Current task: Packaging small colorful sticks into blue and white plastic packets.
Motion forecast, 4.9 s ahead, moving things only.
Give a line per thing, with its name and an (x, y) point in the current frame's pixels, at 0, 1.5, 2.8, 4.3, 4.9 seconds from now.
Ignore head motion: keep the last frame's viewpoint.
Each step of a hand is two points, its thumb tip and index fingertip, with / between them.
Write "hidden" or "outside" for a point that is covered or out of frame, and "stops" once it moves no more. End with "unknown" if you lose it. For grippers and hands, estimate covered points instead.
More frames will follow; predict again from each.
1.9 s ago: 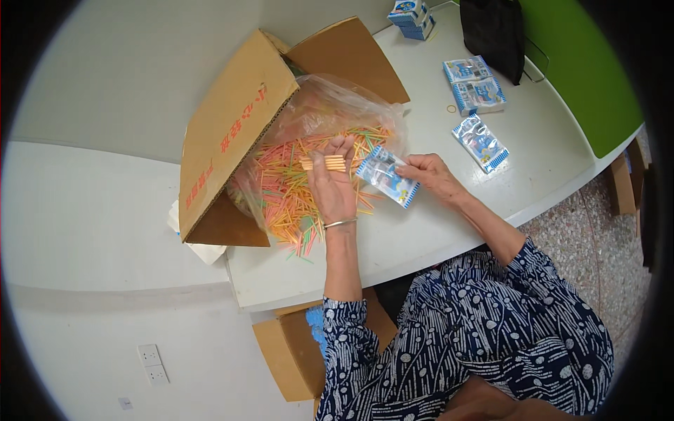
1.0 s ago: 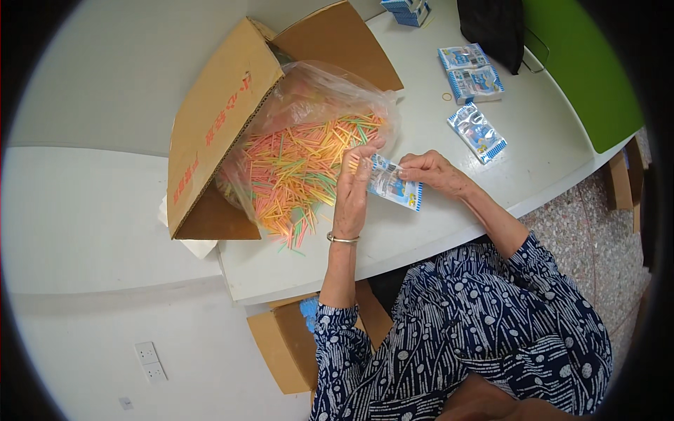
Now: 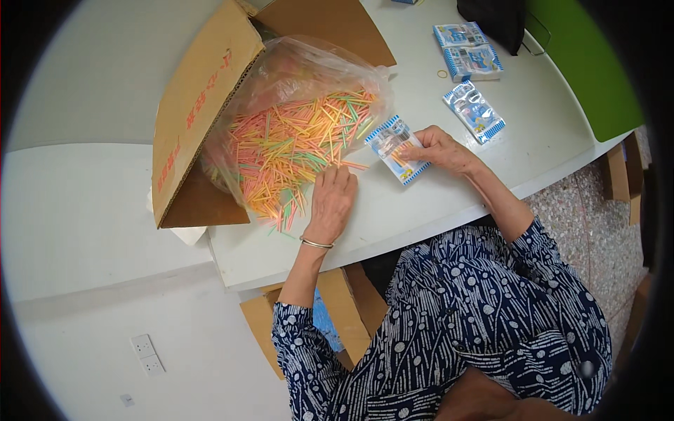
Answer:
blue and white plastic packet: (399, 149) (396, 173) (400, 181) stops
blue and white plastic packet: (474, 112) (474, 112) (471, 109) (393, 127) (394, 133)
bunch of orange and yellow sticks: (402, 160) (400, 182) stops
bunch of orange and yellow sticks: hidden hidden hidden (312, 112) (353, 115)
left hand: (348, 189)/(352, 177) (390, 167)/(386, 154) (320, 125)/(314, 114) (316, 103)/(325, 100) (366, 112)/(359, 108)
right hand: (402, 154)/(400, 157) (396, 177)/(394, 180) (474, 104)/(478, 100) (396, 113)/(403, 118) (390, 128)/(397, 132)

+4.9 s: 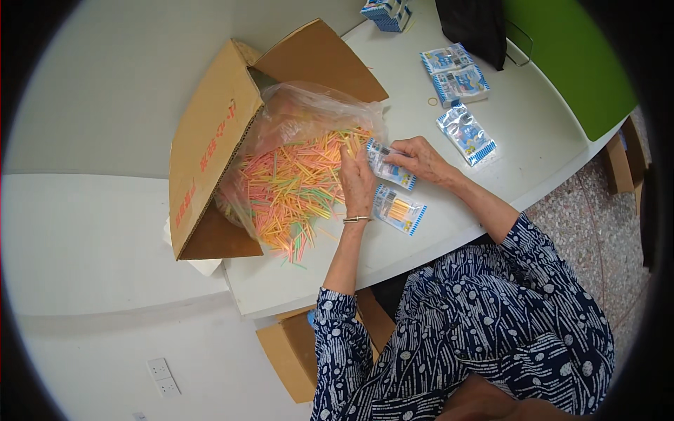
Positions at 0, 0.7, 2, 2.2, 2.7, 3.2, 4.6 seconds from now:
blue and white plastic packet: (391, 165) (388, 170) (382, 177) (382, 175) (380, 171) (380, 176) (395, 215)
bunch of orange and yellow sticks: (352, 151) (331, 155) (385, 183) (388, 180) (385, 178) (389, 181) (395, 219)
left hand: (363, 147)/(358, 144) (330, 144)/(351, 139) (348, 154)/(359, 149) (325, 146)/(332, 139) (367, 166)/(367, 157) (348, 167)/(353, 161) (356, 163)/(338, 158)
right hand: (388, 161)/(395, 162) (387, 169)/(385, 176) (382, 171)/(375, 176) (384, 166)/(378, 171) (385, 168)/(374, 165) (386, 188)/(383, 186) (464, 135)/(473, 119)

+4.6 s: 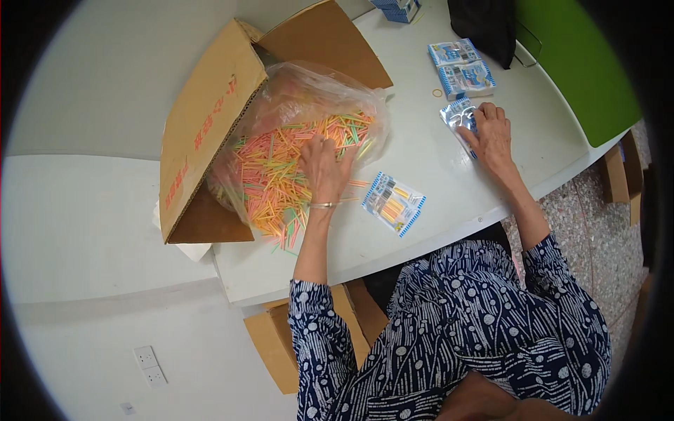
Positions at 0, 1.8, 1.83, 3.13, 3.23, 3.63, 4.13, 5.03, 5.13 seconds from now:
blue and white plastic packet: (465, 126) (382, 106) (376, 105) (372, 153) (373, 155) (378, 164) (380, 175) (385, 176) (386, 177)
bunch of green, pink and orange sticks: hidden (338, 151) (343, 152) (309, 148) (308, 147) (305, 149) (317, 150) (323, 154) (328, 154)
left hand: (354, 151)/(336, 144) (338, 145)/(345, 149) (345, 146)/(353, 152) (299, 134)/(315, 130) (297, 134)/(311, 129) (292, 137)/(305, 131) (312, 139)/(331, 133) (317, 144)/(336, 139) (323, 143)/(341, 138)
right hand: (465, 129)/(475, 115) (383, 101)/(376, 104) (377, 100)/(369, 102) (372, 152)/(370, 149) (372, 154)/(370, 150) (378, 162)/(381, 163) (377, 176)/(381, 178) (385, 180)/(385, 185) (386, 183)/(387, 187)

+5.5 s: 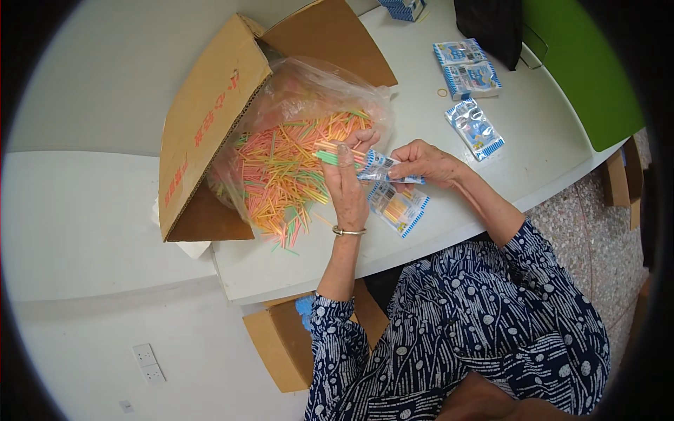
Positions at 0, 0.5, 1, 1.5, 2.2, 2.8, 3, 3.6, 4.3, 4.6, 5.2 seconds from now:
blue and white plastic packet: (391, 169) (394, 178) (390, 183) (387, 174) (385, 187) (394, 208) stops
blue and white plastic packet: (474, 129) (474, 129) (474, 129) (474, 129) (474, 129) (469, 127) (472, 127) (471, 127) (399, 109) (360, 112) (353, 119)
bunch of green, pink and orange sticks: (342, 156) (350, 173) (350, 170) (385, 178) (384, 195) (391, 210) stops
bunch of mostly pink and orange sticks: hidden hidden hidden hidden hidden hidden hidden hidden (340, 151) (372, 174) (356, 170)
left hand: (342, 145)/(362, 134) (360, 163)/(365, 162) (355, 163)/(365, 154) (363, 163)/(355, 146) (377, 175)/(371, 160) (354, 157)/(338, 140) (354, 151)/(335, 135) (339, 136)/(334, 130) (342, 144)/(351, 146) (367, 156)/(379, 161) (350, 146)/(363, 148)
right hand: (391, 176)/(391, 180) (390, 184)/(391, 186) (388, 182)/(382, 183) (384, 162)/(373, 166) (386, 191)/(384, 193) (466, 131)/(477, 117) (472, 127)/(482, 114) (482, 115)/(485, 111) (408, 107)/(402, 105) (366, 105)/(357, 110) (355, 117)/(351, 121)

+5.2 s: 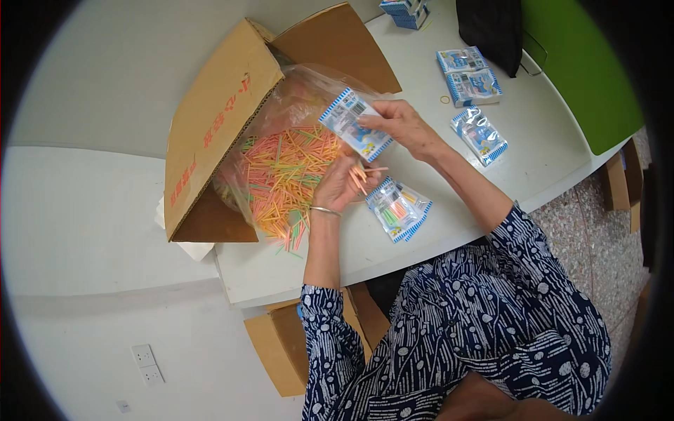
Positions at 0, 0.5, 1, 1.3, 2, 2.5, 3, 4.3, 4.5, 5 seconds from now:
blue and white plastic packet: (357, 125) (377, 156) (382, 172) (384, 170) (386, 172) (383, 173) (392, 190) (391, 213) stops
bunch of mostly pink and orange sticks: (359, 176) (312, 145) (317, 143) (322, 145) (352, 155) (384, 178) hidden (389, 216) stops
left hand: (354, 152)/(367, 154) (312, 133)/(324, 131) (315, 131)/(330, 130) (318, 134)/(337, 132) (352, 152)/(361, 138) (376, 162)/(364, 139) (390, 176)/(382, 157) (319, 206)/(327, 179) (318, 198)/(335, 173) (332, 185)/(334, 167)
right hand: (360, 123)/(355, 128) (381, 152)/(383, 163) (386, 167)/(381, 173) (388, 167)/(381, 173) (387, 165)/(377, 169) (383, 181)/(379, 181) (388, 200)/(394, 202) (480, 135)/(489, 119) (478, 136)/(487, 121) (482, 127)/(491, 113)

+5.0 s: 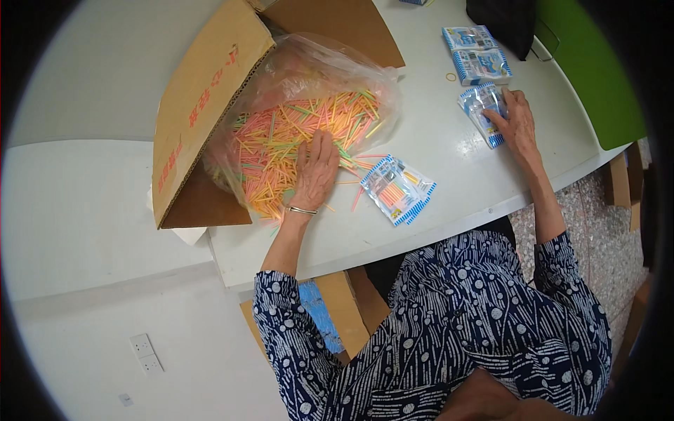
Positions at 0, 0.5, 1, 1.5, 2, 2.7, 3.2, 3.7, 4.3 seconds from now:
blue and white plastic packet: (488, 112) (491, 110) (408, 134) (395, 161) (401, 169) (403, 173) (401, 169) (387, 151) (387, 149)
bunch of green, yellow and pink sticks: hidden (313, 142) (298, 129) (324, 117) (347, 131) (346, 137) (360, 145) (383, 153) (386, 154)
left hand: (331, 162)/(332, 143) (321, 139)/(314, 132) (300, 121)/(313, 119) (334, 111)/(348, 108) (359, 130)/(377, 126) (356, 134)/(377, 132) (370, 146)/(374, 131) (372, 156)/(355, 125) (382, 140)/(374, 125)
right hand: (490, 109)/(500, 95) (498, 101)/(505, 97) (407, 129)/(411, 133) (389, 164)/(387, 163) (395, 174)/(390, 172) (397, 180)/(392, 177) (392, 167)/(388, 171) (389, 140)/(382, 155) (392, 164)/(387, 162)

